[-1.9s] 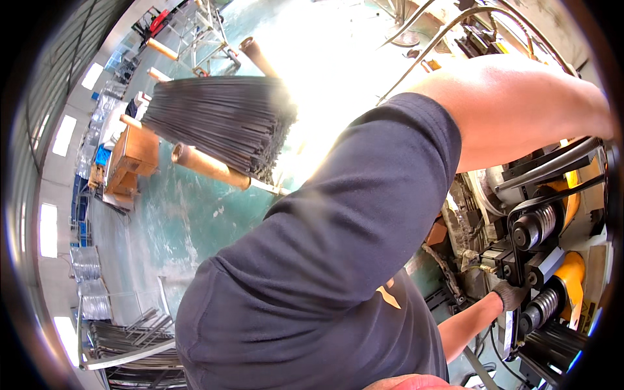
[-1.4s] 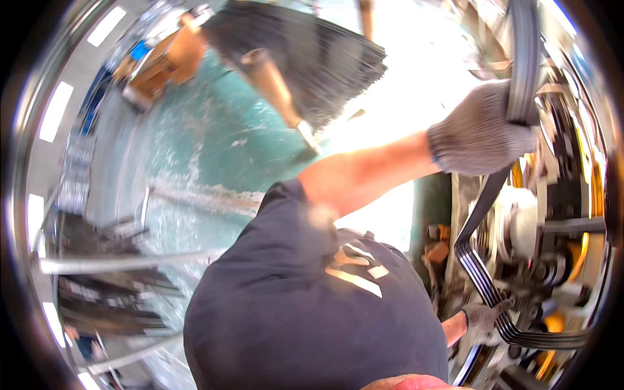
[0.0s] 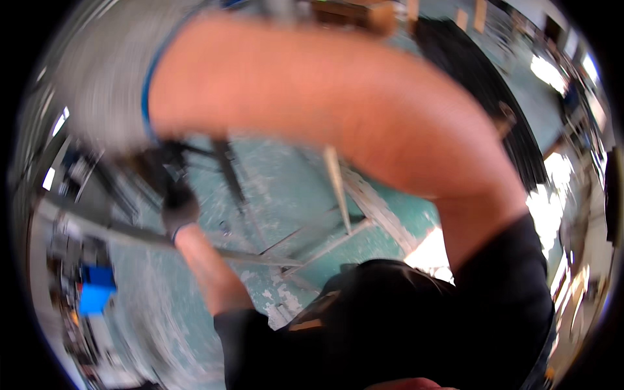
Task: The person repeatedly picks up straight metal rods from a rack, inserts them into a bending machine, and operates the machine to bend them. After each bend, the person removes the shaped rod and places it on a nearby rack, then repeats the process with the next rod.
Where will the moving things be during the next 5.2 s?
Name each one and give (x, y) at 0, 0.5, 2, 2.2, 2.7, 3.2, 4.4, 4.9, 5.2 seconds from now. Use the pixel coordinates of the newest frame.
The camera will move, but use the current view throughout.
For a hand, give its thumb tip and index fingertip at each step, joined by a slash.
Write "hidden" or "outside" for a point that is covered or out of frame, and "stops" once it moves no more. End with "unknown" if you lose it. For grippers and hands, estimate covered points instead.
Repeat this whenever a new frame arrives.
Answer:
bundle of black metal rods: hidden hidden (480, 156) (464, 188) (472, 195) (498, 292) (511, 358) (520, 354) (513, 353)
left hand: (188, 193)/(181, 184) (337, 246)/(329, 251) (499, 144)/(500, 150) (493, 145)/(496, 151) (525, 138)/(528, 141) (569, 247)/(570, 249) (575, 291)/(572, 295) (580, 275)/(578, 279) (570, 298)/(571, 302)
right hand: (127, 141)/(116, 112) (475, 161)/(485, 153) (515, 198)/(518, 211) (518, 266)/(520, 273) (486, 344)/(487, 345) (492, 367)/(496, 364) outside outside outside

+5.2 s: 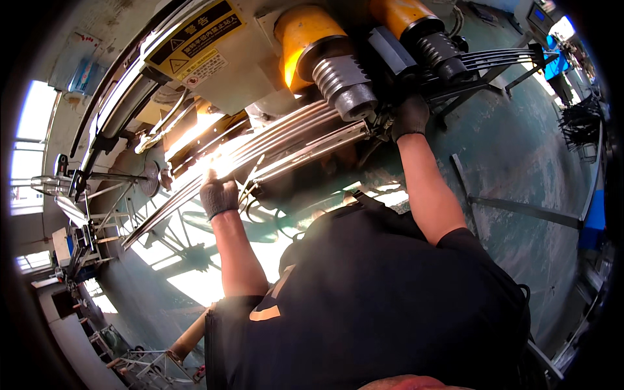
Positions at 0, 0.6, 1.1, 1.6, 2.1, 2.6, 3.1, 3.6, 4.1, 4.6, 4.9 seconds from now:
bundle of black metal rods: (312, 119) (300, 125) (269, 139) (206, 179) (231, 164) (281, 128) (281, 128) (281, 128) (295, 113) (286, 101) (285, 81)
left hand: (213, 172)/(210, 160) (210, 163)/(214, 154) (188, 190)/(200, 173) (129, 245)/(133, 232) (128, 240)/(135, 231) (162, 254)/(174, 245) (221, 212)/(233, 210) (215, 211)/(229, 205) (154, 204)/(162, 185) (82, 147)/(79, 134) (98, 21)/(111, 9)
right hand: (400, 82)/(395, 85) (426, 136)/(421, 136) (403, 148)/(402, 154) (402, 209)/(403, 215) (381, 199)/(381, 207) (375, 178)/(378, 184) (379, 168)/(382, 171) (394, 172)/(395, 174) (423, 84)/(416, 81) (403, 64)/(400, 59) (399, 65)/(402, 57)

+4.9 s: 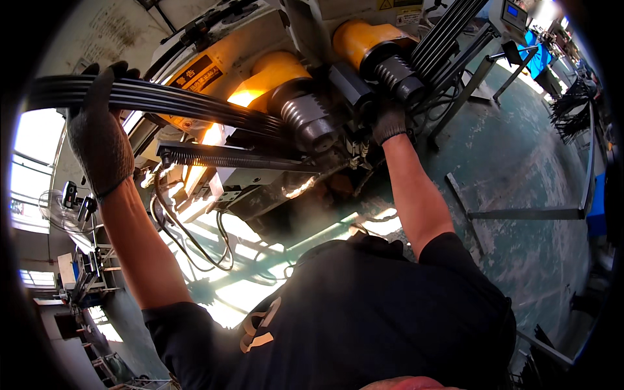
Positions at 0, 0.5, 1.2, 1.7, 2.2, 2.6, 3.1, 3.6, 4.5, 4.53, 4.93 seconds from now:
bundle of black metal rods: (258, 122) (258, 67) (253, 69) (249, 74) (251, 79) (248, 84) (247, 94) (252, 101) (514, 284) (516, 287) (528, 285)
left hand: (108, 76)/(116, 65) outside outside outside outside outside outside outside (318, 328)/(321, 328) (328, 329)/(331, 332) (387, 353)/(385, 357)
right hand: (369, 94)/(372, 85) (368, 100)/(366, 87) (372, 88)/(371, 89) (373, 88)/(370, 87) (377, 95)/(371, 93) (368, 103)/(363, 98) (368, 107)/(365, 98) (365, 111)/(361, 98) (520, 236)/(515, 246) (524, 240)/(517, 250) (535, 238)/(531, 244)

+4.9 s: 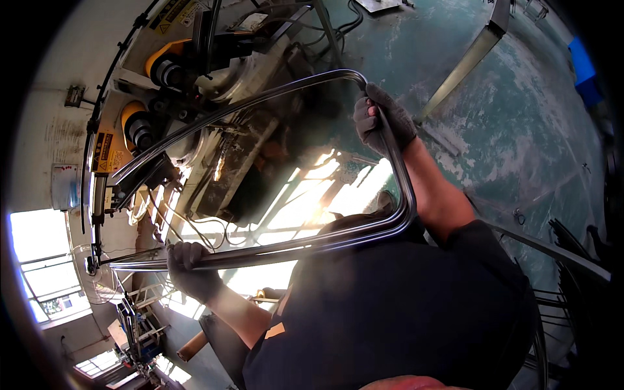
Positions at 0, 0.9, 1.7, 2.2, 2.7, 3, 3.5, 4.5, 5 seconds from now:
bundle of black metal rods: (394, 151) (383, 141) (384, 138) (356, 149) (261, 231) (249, 248) (258, 255) outside hidden
left hand: (168, 251)/(174, 257) (219, 260)/(219, 269) (220, 265)/(223, 272) (218, 282)/(220, 287) (222, 357)/(221, 359) (271, 385)/outside (349, 389)/outside (559, 341)/(555, 341) (560, 301)/(561, 306)
right hand: (373, 87)/(371, 97) (385, 108)/(365, 112) (379, 111)/(358, 116) (337, 127)/(335, 136) (240, 199)/(246, 200) (210, 224)/(215, 228) (216, 259)/(225, 262) outside unknown

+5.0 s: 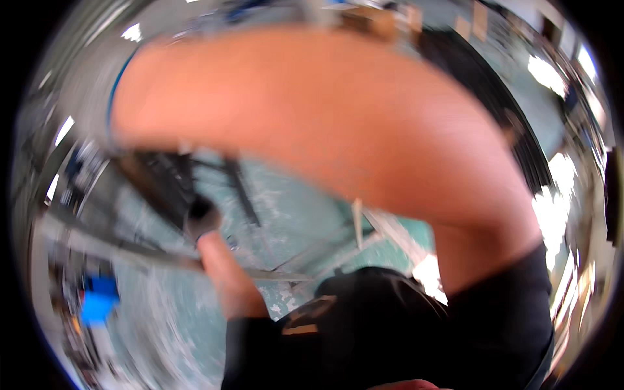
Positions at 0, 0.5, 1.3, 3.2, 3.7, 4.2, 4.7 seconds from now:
bundle of black metal rods: hidden hidden hidden (501, 226) (536, 296) (541, 331) (536, 349)
left hand: (191, 203)/(190, 196) (269, 262)/(265, 261) (460, 161)/(458, 163) (533, 132)/(534, 134) (588, 228)/(589, 231) (590, 238)/(590, 244) (580, 281)/(579, 285)
right hand: (121, 140)/(112, 127) (455, 183)/(459, 170) (486, 164)/(494, 163) (499, 344)/(499, 349) (509, 366)/(510, 363) outside outside

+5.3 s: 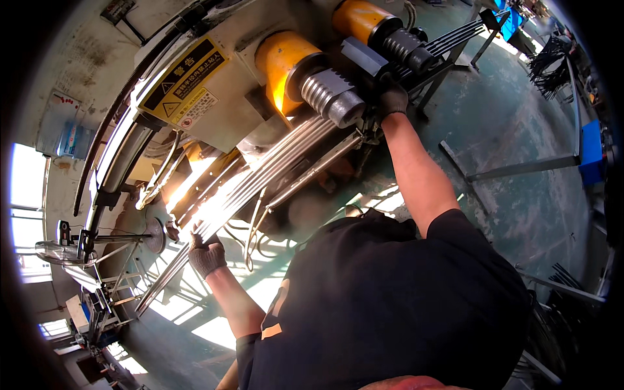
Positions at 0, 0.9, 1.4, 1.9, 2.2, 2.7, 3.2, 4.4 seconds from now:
bundle of black metal rods: (297, 143) (298, 147) (298, 152) (274, 164) (248, 184) (236, 197) (272, 167) (297, 137)
left hand: (188, 232)/(191, 223) (188, 222)/(192, 213) (224, 197)/(228, 189) (195, 251)/(207, 238) (165, 295)/(171, 282) (144, 291)/(148, 280) (143, 295)/(149, 282) (271, 241)/(277, 236)
right hand: (383, 74)/(374, 79) (374, 81)/(375, 81) (397, 111)/(395, 108) (392, 153)/(393, 159) (396, 169)/(395, 179) (385, 214)/(386, 223) (391, 218)/(395, 225) (407, 219)/(412, 220)

